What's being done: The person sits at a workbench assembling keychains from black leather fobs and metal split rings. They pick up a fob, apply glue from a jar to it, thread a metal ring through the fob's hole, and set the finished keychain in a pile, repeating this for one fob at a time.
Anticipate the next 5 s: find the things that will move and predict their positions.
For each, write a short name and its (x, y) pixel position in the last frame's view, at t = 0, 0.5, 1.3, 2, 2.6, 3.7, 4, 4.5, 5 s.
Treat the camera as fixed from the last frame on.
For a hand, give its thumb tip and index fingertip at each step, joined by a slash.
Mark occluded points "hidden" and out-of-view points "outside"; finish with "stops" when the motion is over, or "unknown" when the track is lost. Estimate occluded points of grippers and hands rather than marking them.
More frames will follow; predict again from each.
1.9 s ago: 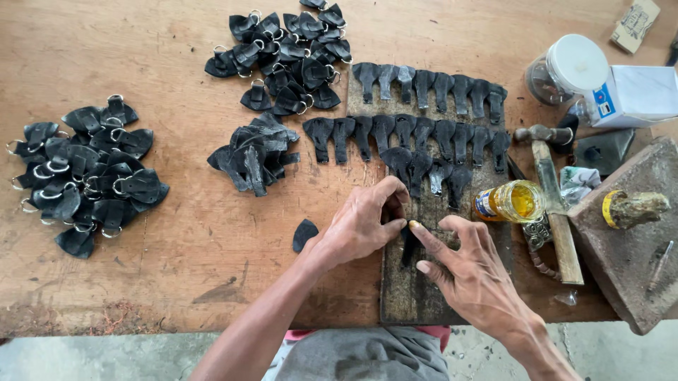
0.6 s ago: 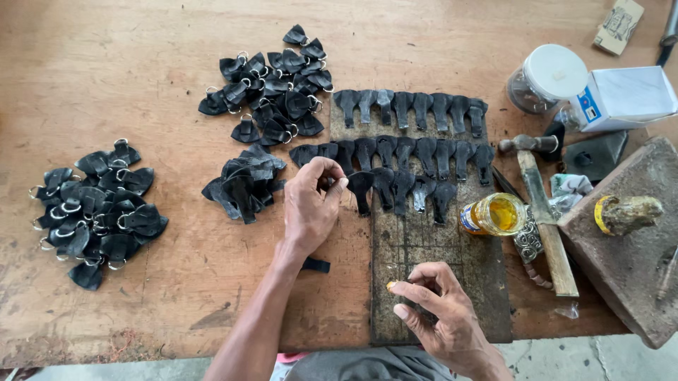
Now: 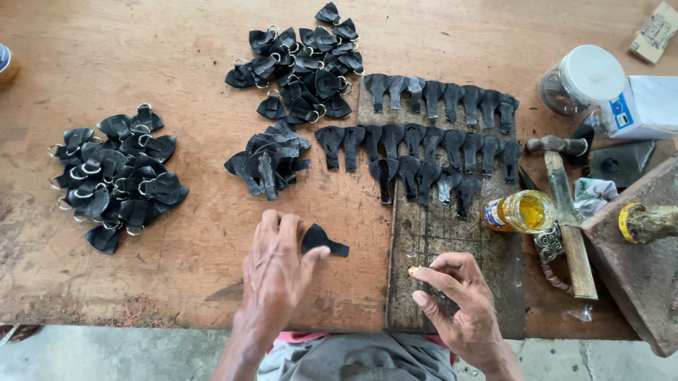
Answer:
black leather fob piece: (321, 241) (404, 239) (431, 240) (422, 245) (417, 251) (423, 246) (420, 247) (422, 242) (359, 176)
left hand: (323, 249)/(299, 225) (392, 244)/(395, 231) (429, 232)/(435, 218) (414, 231)/(417, 214) (411, 233)/(414, 217) (411, 234)/(414, 217) (410, 235)/(413, 218) (410, 234)/(412, 219) (385, 243)/(393, 226)
right hand: (416, 296)/(415, 271) (524, 282)/(549, 233) (512, 251)/(518, 213) (564, 320)/(602, 283) (428, 284)/(426, 238) (426, 304)/(413, 271) (435, 276)/(427, 240) (420, 300)/(412, 257) (424, 301)/(424, 281)

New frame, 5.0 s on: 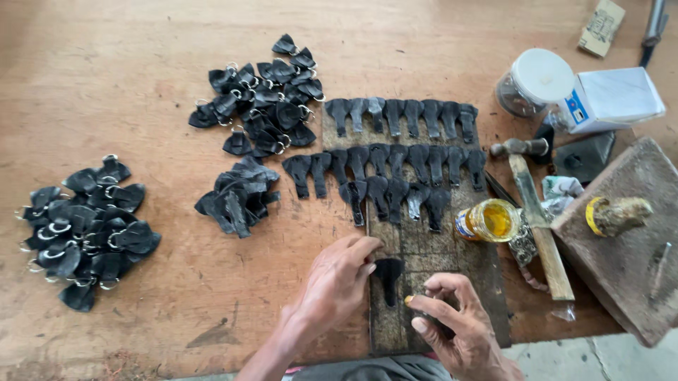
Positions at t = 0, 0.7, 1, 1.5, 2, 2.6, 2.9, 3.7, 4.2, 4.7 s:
glass jar of yellow glue: (487, 222) (487, 222) (487, 222) (487, 222) (487, 222) (487, 222) (487, 222) (487, 222) (487, 233) (464, 306)
yellow jar lid crusted with dried glue: (615, 216) (615, 216) (615, 216) (615, 216) (615, 216) (615, 216) (615, 216) (615, 216) (622, 218) (492, 280)
left hand: (369, 265)/(374, 248) (314, 195)/(315, 182) (336, 229)/(335, 227) (317, 235)/(306, 227) (323, 243)/(319, 236) (340, 260)/(333, 256) (339, 262)/(332, 258) (430, 267)/(421, 220) (487, 256)/(484, 204) (488, 343)/(485, 280)
right hand: (415, 320)/(413, 299) (405, 319)/(404, 298) (406, 318)/(407, 295) (411, 305)/(412, 285) (409, 301)/(410, 277) (408, 301)/(410, 276) (403, 308)/(406, 279) (488, 307)/(511, 279) (614, 216)/(664, 182) (501, 294)/(501, 225)

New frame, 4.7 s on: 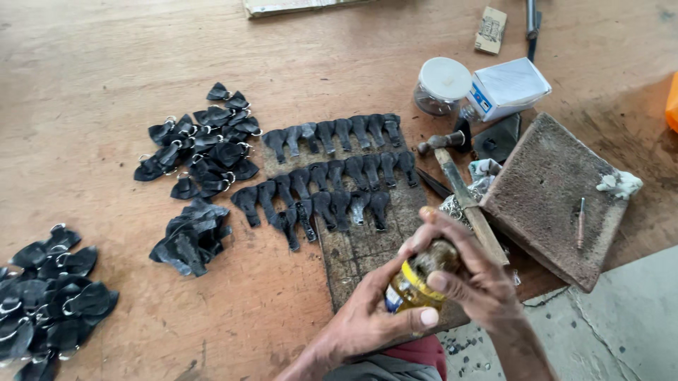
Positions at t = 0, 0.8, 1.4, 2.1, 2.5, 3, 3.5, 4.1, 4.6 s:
glass jar of yellow glue: (409, 293) (389, 306) (360, 287) (369, 268) (376, 278) (370, 292) (363, 297) (367, 265) (355, 258)
yellow jar lid crusted with dried glue: (431, 265) (405, 284) (365, 259) (374, 238) (387, 255) (383, 274) (376, 283) (373, 239) (363, 232)
left hand: (433, 322)/(431, 267) (407, 336)/(407, 277) (387, 299)/(374, 250) (386, 280)/(367, 249) (381, 302)/(376, 263) (377, 322)/(385, 274) (373, 323)/(379, 270) (377, 280)/(357, 248) (369, 283)/(353, 246)
right hand: (436, 275)/(426, 214) (390, 292)/(393, 240) (372, 291)/(374, 238) (390, 264)/(383, 249) (410, 277)/(413, 277) (411, 280)/(405, 275) (401, 267)/(397, 277) (389, 263)/(385, 239) (372, 278)/(365, 248)

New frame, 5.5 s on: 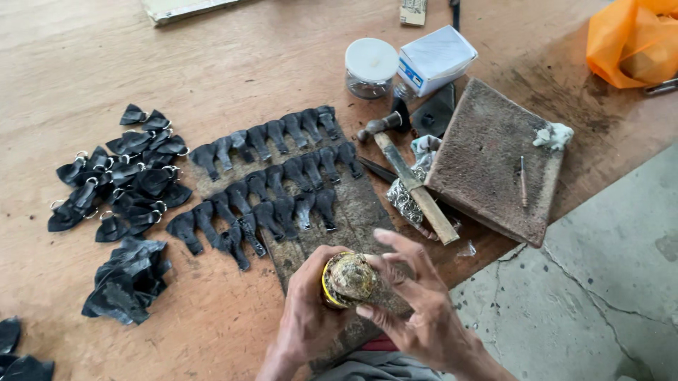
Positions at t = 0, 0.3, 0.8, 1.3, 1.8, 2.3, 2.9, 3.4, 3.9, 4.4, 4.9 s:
glass jar of yellow glue: (339, 288) (347, 267) (388, 160) (376, 100) stops
yellow jar lid crusted with dried glue: (350, 277) (353, 254) (420, 143) (384, 82) (375, 76) stops
bunch of black leather pieces without rings: (127, 279) (127, 279) (127, 279) (127, 279) (127, 279) (127, 279) (127, 279) (127, 279) (158, 261) (184, 293) (189, 307)
left hand: (368, 305)/(351, 260) (384, 271)/(355, 235) (385, 246)/(351, 199) (386, 243)/(375, 236) (366, 367)/(338, 374) (358, 348)/(355, 331) (321, 284)/(328, 256) (298, 273)/(302, 243) (157, 231)/(109, 242) (187, 273)/(158, 271) (198, 288)/(171, 278)
right hand: (365, 316)/(368, 263) (392, 313)/(407, 242) (400, 172)/(437, 113) (371, 108)/(398, 55) (417, 105)/(421, 77) (369, 196)/(392, 207) (345, 215)/(358, 229) (329, 239)/(358, 246) (320, 274)/(323, 268) (317, 281)/(319, 274) (267, 320)/(251, 275)

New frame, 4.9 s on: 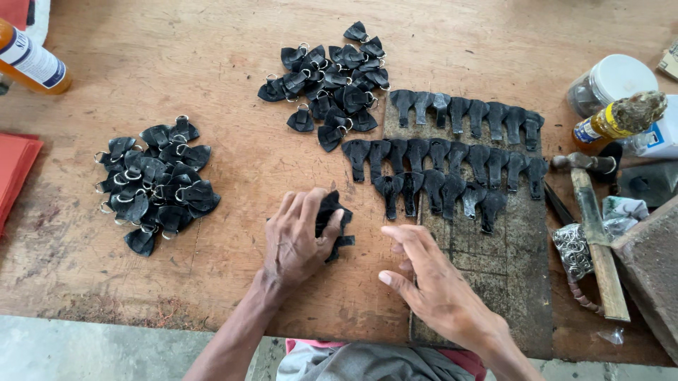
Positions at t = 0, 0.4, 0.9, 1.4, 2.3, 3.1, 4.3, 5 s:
bunch of black leather pieces without rings: (327, 224) (348, 247) (348, 244) (352, 255) (353, 256) (480, 286) (456, 286) (466, 285)
black leather fob piece: hidden hidden hidden hidden (381, 294) (381, 294) (364, 274) hidden
left hand: (338, 213)/(324, 192) (358, 235)/(343, 217) (356, 230)/(337, 208) (359, 246)/(338, 224) (367, 242)/(343, 224) (498, 264)/(478, 248) (347, 287)/(342, 258) (446, 281)/(457, 232)
right hand: (383, 276)/(382, 229) (370, 270)/(381, 219) (355, 283)/(364, 225) (353, 289)/(377, 224) (354, 284)/(357, 232) (480, 299)/(499, 245) (456, 303)/(472, 248) (561, 270)/(592, 244)

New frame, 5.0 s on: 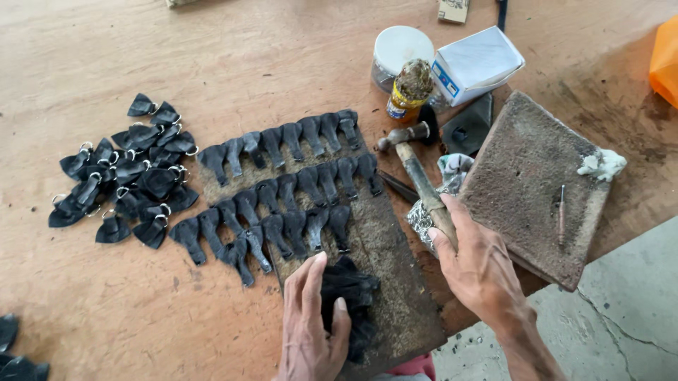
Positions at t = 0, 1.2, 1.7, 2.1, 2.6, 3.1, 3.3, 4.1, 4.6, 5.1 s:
bunch of black leather pieces without rings: (347, 302) (338, 315) (338, 315) (338, 315) (338, 315) (344, 305) (326, 305) (326, 300) (332, 313) (338, 315)
wooden-handled hammer: (428, 194) (499, 185) (510, 184) (520, 180) stops
clear plastic bag of metal rings: (423, 223) (437, 226) (419, 220) (419, 223) (405, 237) (402, 239) (398, 240) (385, 244) stops
left hand: (337, 302)/(319, 255) (435, 192)/(426, 196) (413, 195)/(405, 203) (413, 209)/(417, 205) (407, 225)/(418, 196) (360, 322)/(357, 281) (382, 315)/(377, 274) (376, 313)/(369, 278) (375, 341)/(356, 275) (331, 298)/(324, 275)
right hand: (434, 234)/(450, 197) (498, 250)/(494, 224) (507, 247)/(517, 216) (469, 251)/(481, 227) (412, 240)/(427, 225) (424, 237)/(447, 215) (399, 225)/(413, 210) (393, 220)/(398, 219) (411, 247)/(419, 220) (415, 290)/(412, 277)

